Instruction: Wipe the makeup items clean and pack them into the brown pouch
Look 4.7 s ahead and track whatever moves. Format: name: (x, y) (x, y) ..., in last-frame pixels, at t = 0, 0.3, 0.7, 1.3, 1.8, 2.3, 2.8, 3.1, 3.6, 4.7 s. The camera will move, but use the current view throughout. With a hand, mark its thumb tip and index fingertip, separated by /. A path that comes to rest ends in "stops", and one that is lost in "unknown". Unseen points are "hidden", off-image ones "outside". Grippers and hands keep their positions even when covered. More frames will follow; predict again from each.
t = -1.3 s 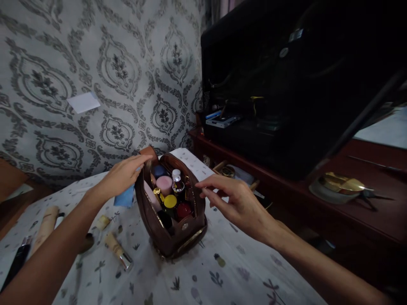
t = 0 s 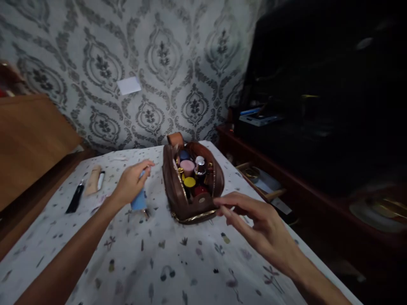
blue cloth: (139, 200) (145, 220) (129, 219) (104, 189) (103, 187) (102, 185) (101, 184) (111, 178) (106, 208) (116, 233)
white tube with black tip: (100, 180) (100, 180) (100, 180) (100, 180) hidden hidden hidden hidden (118, 198) (128, 227)
white lip balm stick with pink band: (119, 158) (119, 158) (119, 158) (119, 158) (119, 158) (116, 165) (112, 173) (106, 174) stops
left hand: (150, 170)/(154, 169) (149, 223)/(148, 205) (125, 222)/(133, 209) (99, 195)/(106, 185) (110, 174)/(110, 173) (128, 164)/(127, 160) (108, 173)/(106, 171) (108, 181)/(108, 175) (111, 206)/(114, 198) (115, 235)/(121, 229)
right hand: (220, 210)/(211, 208) (163, 250)/(155, 246) (140, 224)/(139, 211) (145, 217)/(140, 210) (146, 217)/(140, 211) (147, 217)/(141, 213) (146, 215)/(140, 211) (147, 214)/(141, 210) (141, 213)/(141, 204) (132, 225)/(138, 224)

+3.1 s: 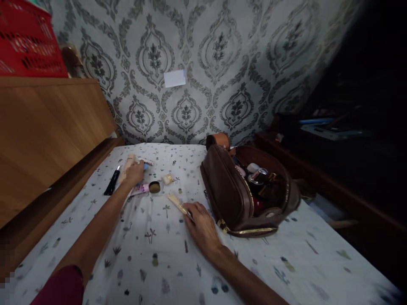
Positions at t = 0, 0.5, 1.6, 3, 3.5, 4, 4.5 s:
blue cloth: (146, 168) (150, 198) (159, 227) (156, 226) (173, 230) (159, 227) (170, 242)
white tube with black tip: hidden (160, 191) (173, 224) (176, 222) (183, 224) (178, 219) (185, 227)
left hand: (143, 171)/(142, 165) (155, 198)/(156, 190) (158, 229)/(163, 224) (161, 228)/(164, 219) (175, 231)/(179, 220) (154, 221)/(162, 215) (181, 238)/(187, 230)
right hand: (188, 214)/(182, 209) (186, 212)/(184, 202) (184, 225)/(186, 224) (188, 224)/(188, 224) (189, 227)/(190, 229) (194, 220)/(195, 220) (195, 232)/(193, 233)

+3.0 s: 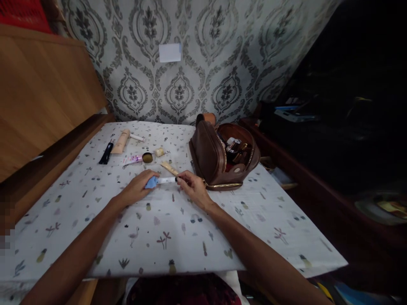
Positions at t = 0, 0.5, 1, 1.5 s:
blue cloth: (151, 182) (165, 187) (153, 185) (163, 190)
white tube with black tip: (167, 180) (173, 181) (170, 177) (176, 179)
left hand: (155, 183)/(158, 178) (166, 187)/(170, 180) (149, 179)/(156, 176) (171, 187)/(176, 183)

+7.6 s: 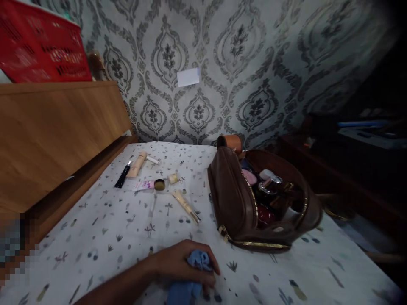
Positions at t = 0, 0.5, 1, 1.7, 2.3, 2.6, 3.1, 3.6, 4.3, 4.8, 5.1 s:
blue cloth: (192, 273) (189, 283) (166, 222) (157, 167) (160, 221) (150, 210) (146, 204) (156, 216) (160, 219) (159, 223) (149, 217)
white lip balm stick with pink band: (153, 160) (153, 160) (153, 160) (159, 187) (166, 224) (157, 221) (154, 218) (159, 224) (157, 228) (157, 233) (154, 231)
left hand: (217, 286)/(217, 276) (218, 291)/(216, 278) (183, 211)/(185, 209) (154, 168)/(158, 163) (165, 226)/(169, 206) (155, 210)/(156, 204) (148, 204)/(151, 199) (161, 225)/(164, 216) (161, 223)/(161, 218) (163, 225)/(161, 221) (158, 227)/(158, 215)

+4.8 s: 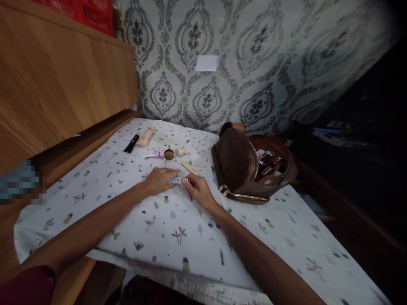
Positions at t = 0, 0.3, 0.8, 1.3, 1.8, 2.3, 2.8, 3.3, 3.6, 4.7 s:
blue cloth: (173, 180) (167, 173) (164, 170) (161, 172) (161, 173) (174, 195) (182, 193) (168, 178) (180, 175) hidden
white lip balm stick with pink band: (180, 180) (180, 176) (184, 174) (181, 174) (181, 172) (191, 169) (213, 173) (197, 175) (218, 170) (235, 153)
left hand: (176, 182)/(174, 180) (176, 180)/(174, 173) (176, 174)/(171, 175) (175, 165)/(169, 173) (176, 161)/(172, 168) (191, 181)/(181, 178) (198, 190)/(186, 185) (181, 162)/(173, 167) (195, 157)/(183, 165) unknown
right hand: (179, 179)/(183, 186) (187, 174)/(188, 182) (186, 175)/(186, 177) (184, 179)/(184, 181) (186, 177)/(189, 189) (178, 185)/(184, 195) (191, 176)/(193, 176) (187, 188)/(188, 182) (202, 186)/(200, 184) (204, 176)/(210, 182)

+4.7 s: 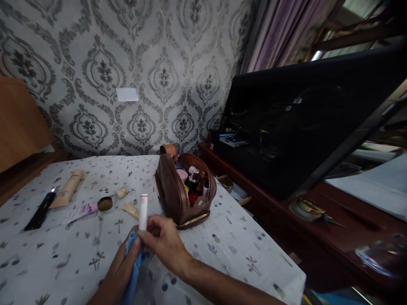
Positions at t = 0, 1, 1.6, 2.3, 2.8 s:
white lip balm stick with pink band: (143, 213) (183, 157) hidden hidden hidden
right hand: (134, 234)/(144, 235) (190, 163)/(186, 159) (187, 162)/(184, 161) (185, 168)/(186, 165) (182, 165)/(182, 161)

